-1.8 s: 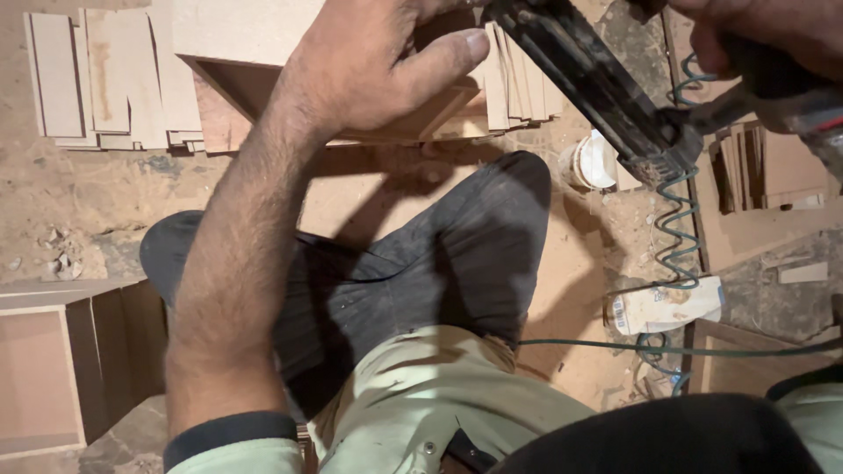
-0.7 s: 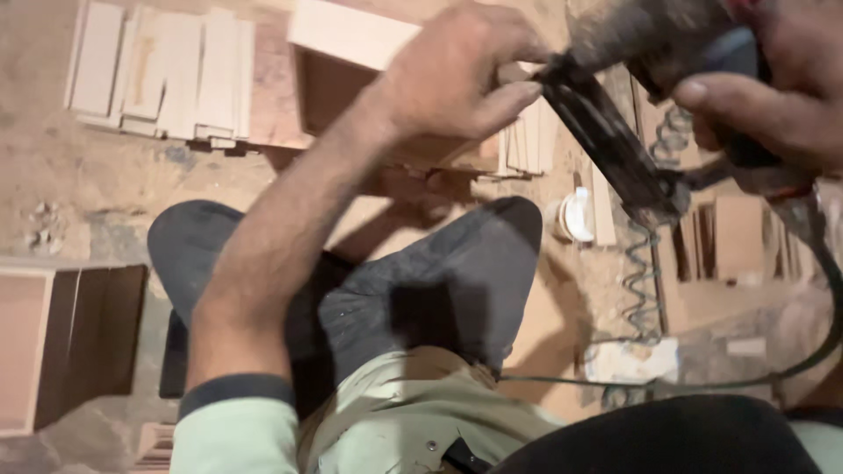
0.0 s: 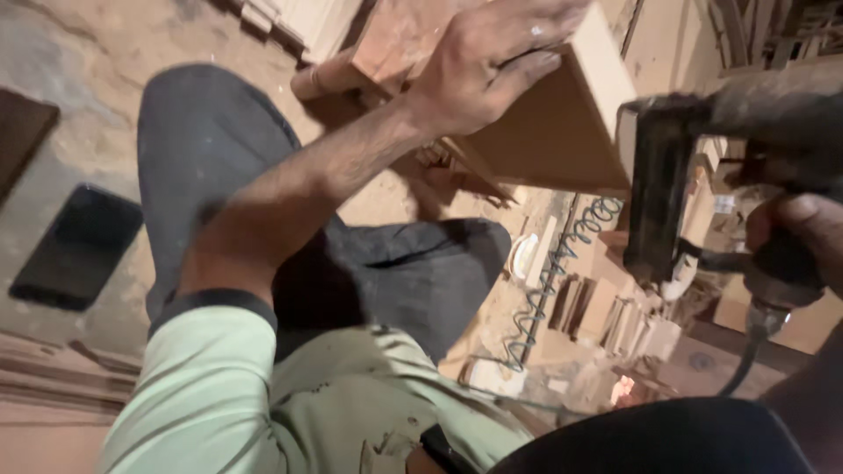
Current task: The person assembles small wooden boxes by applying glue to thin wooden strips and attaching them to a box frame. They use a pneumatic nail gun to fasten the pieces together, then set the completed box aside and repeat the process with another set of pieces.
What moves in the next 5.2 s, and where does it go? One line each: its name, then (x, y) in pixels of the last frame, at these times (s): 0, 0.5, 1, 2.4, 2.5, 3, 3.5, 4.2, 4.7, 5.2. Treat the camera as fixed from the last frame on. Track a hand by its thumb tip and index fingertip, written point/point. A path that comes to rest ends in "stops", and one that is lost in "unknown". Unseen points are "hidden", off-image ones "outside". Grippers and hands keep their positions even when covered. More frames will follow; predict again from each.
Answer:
pneumatic nail gun: (738, 178) (773, 134) (809, 107) (793, 73) (787, 83) hidden hidden hidden hidden hidden
shallow wooden box: (540, 118) (543, 112) (538, 107) (540, 104) (536, 107) (574, 103) (560, 120) (418, 188) (311, 217) (82, 135)
left hand: (551, 64)/(571, 35) (564, 51)/(591, 9) (624, 41)/outside (624, 35)/outside (624, 40)/outside (650, 44)/outside (585, 75)/(597, 1) (375, 238)/(362, 199) (223, 261)/(163, 202) (46, 278)/outside
right hand: (785, 212)/(758, 237) (840, 165)/(803, 208) outside/(816, 165) outside/(842, 108) outside/(812, 130) (755, 205)/(733, 205) unknown

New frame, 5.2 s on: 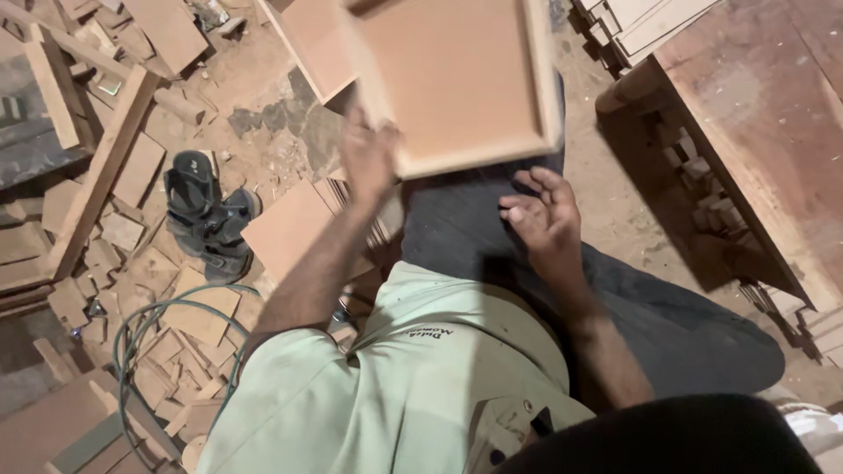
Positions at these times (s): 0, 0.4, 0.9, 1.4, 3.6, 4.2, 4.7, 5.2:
shallow wooden box: (450, 72) (300, 14) (320, 17) (319, 32) (368, 4) stops
left hand: (388, 129)/(376, 89) (273, 54)/(263, 21) (290, 43)/(285, 20) (286, 46)/(280, 27) outside outside outside outside
right hand: (518, 210)/(528, 181) (574, 238)/(588, 224) (579, 238)/(591, 225) (582, 236)/(594, 223) (717, 344)/(739, 350) (696, 345)/(722, 353) (681, 353)/(701, 359) (680, 346)/(704, 355)

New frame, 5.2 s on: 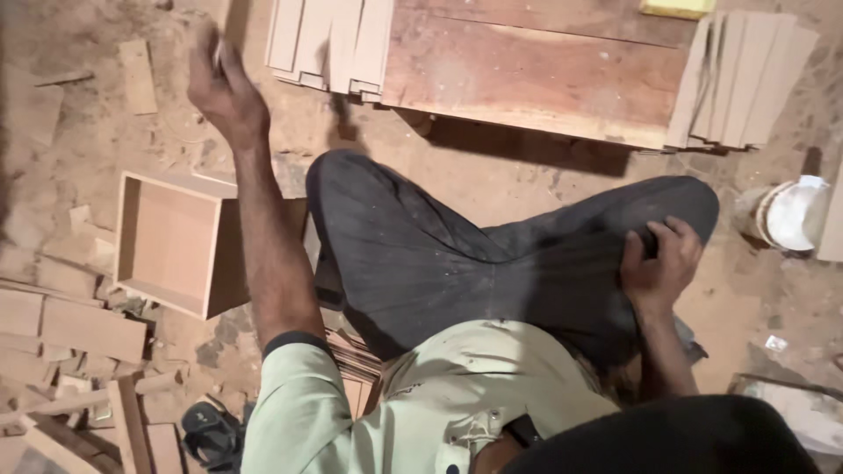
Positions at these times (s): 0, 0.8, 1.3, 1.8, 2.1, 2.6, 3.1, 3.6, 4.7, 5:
wide grooved wooden strips: (217, 33) outside (441, 79) (457, 91) (459, 90) (478, 130) (499, 147) (489, 150) (540, 235) (514, 201)
narrow grooved wooden strips: hidden hidden hidden hidden (556, 174) (593, 154) (545, 164) (512, 166) (555, 240) (513, 230)
left hand: (230, 44)/(216, 24) (432, 35)/(418, 12) (441, 100)/(426, 74) (439, 126)/(462, 96) (446, 132)/(463, 95) (478, 158)/(483, 131) (502, 177)/(508, 144) (475, 190)/(515, 154) (526, 179)/(572, 191) (497, 179)/(542, 178)
right hand: (632, 235)/(652, 228) (621, 238)/(640, 229) (549, 185)/(554, 177) (506, 114)/(514, 99) (560, 190)/(550, 187) (584, 225)/(576, 224) (552, 229)/(546, 224) (552, 211)/(566, 185) (569, 237)/(559, 223) (520, 223)/(511, 207)

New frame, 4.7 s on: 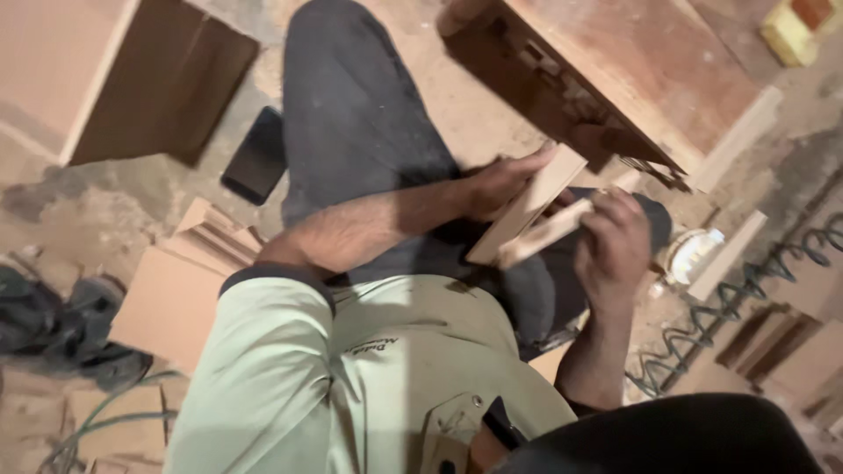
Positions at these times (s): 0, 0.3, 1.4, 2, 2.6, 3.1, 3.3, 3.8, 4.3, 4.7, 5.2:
wide grooved wooden strips: (527, 204) (529, 163) (540, 172) (535, 175) (493, 181) (489, 179) (488, 178) (467, 171) (452, 146) (423, 137) (415, 137)
narrow grooved wooden strips: (564, 221) (524, 194) (543, 180) (541, 182) (501, 183) (499, 185) (497, 185) (475, 177) (461, 152) (434, 144) (425, 144)
glue spreader stick: (712, 225) (712, 225) (712, 225) (712, 225) (695, 251) (681, 272) (680, 273) (645, 232) (483, 423) outside outside
left hand: (543, 145)/(573, 175) (525, 133)/(566, 152) (521, 166)/(559, 151) (519, 165)/(555, 155) (504, 191)/(520, 171) (502, 176)/(517, 166) (500, 175)/(514, 167) (482, 164)/(492, 149) (472, 116)/(479, 124) (451, 114)/(462, 121) (442, 113)/(450, 118)
right hand: (574, 223)/(580, 208) (539, 192)/(545, 174) (502, 225)/(534, 203) (500, 226)/(531, 205) (574, 249)/(597, 242) (683, 262)/(700, 262) (693, 268)/(698, 263) (652, 238)/(661, 230) (475, 416)/(483, 418) outside outside

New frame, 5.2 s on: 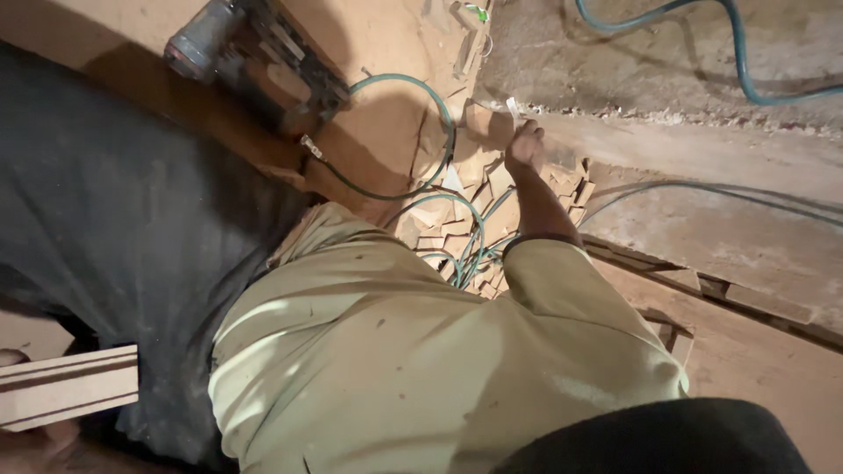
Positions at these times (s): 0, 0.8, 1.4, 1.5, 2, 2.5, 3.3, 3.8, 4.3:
wide grooved wooden strips: (66, 386) (70, 389) (78, 392) (80, 391) (90, 388) (94, 382) (95, 380) (91, 378) (80, 377)
narrow grooved wooden strips: (66, 363) (70, 366) (77, 370) (80, 369) (89, 367) (92, 361) (94, 358) (90, 356) (77, 356)
glue spreader stick: (515, 113) (490, 120) (509, 121) (510, 126) (493, 111) (530, 131) (515, 119) (520, 121) (495, 134)
left hand: outside (10, 399)/(9, 372) (21, 410)/(19, 385) (23, 410)/(21, 386) (34, 407)/(32, 385) (40, 404)/(37, 383) (41, 393)/(39, 376) (37, 385)/(33, 370) (16, 386)/(9, 371)
right hand: (516, 119)/(526, 120) (484, 130)/(492, 131) (506, 122)/(508, 129) (511, 127)/(509, 132) (496, 121)/(504, 116) (517, 125)/(521, 131) (499, 123)/(498, 123) (504, 111)/(506, 130) (475, 133)/(487, 142)

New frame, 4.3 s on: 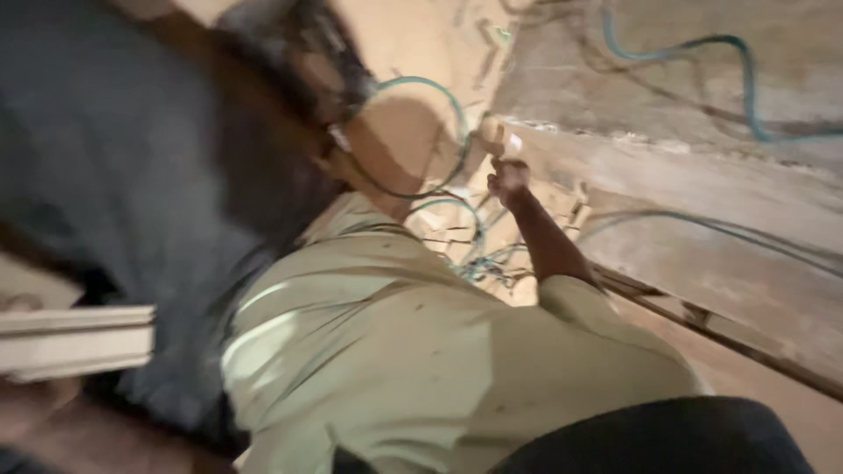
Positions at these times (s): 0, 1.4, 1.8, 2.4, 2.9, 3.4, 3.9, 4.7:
wide grooved wooden strips: (74, 341) outside outside outside outside outside outside outside
narrow grooved wooden strips: (74, 320) outside outside outside outside outside outside outside
glue spreader stick: (512, 147) outside outside outside outside outside outside outside
left hand: (8, 342)/(2, 327) outside outside outside (43, 300)/outside (46, 284)/outside (53, 289)/outside outside
right hand: (488, 147)/(498, 157) outside outside outside (26, 228)/outside (99, 182)/outside (81, 197)/outside outside

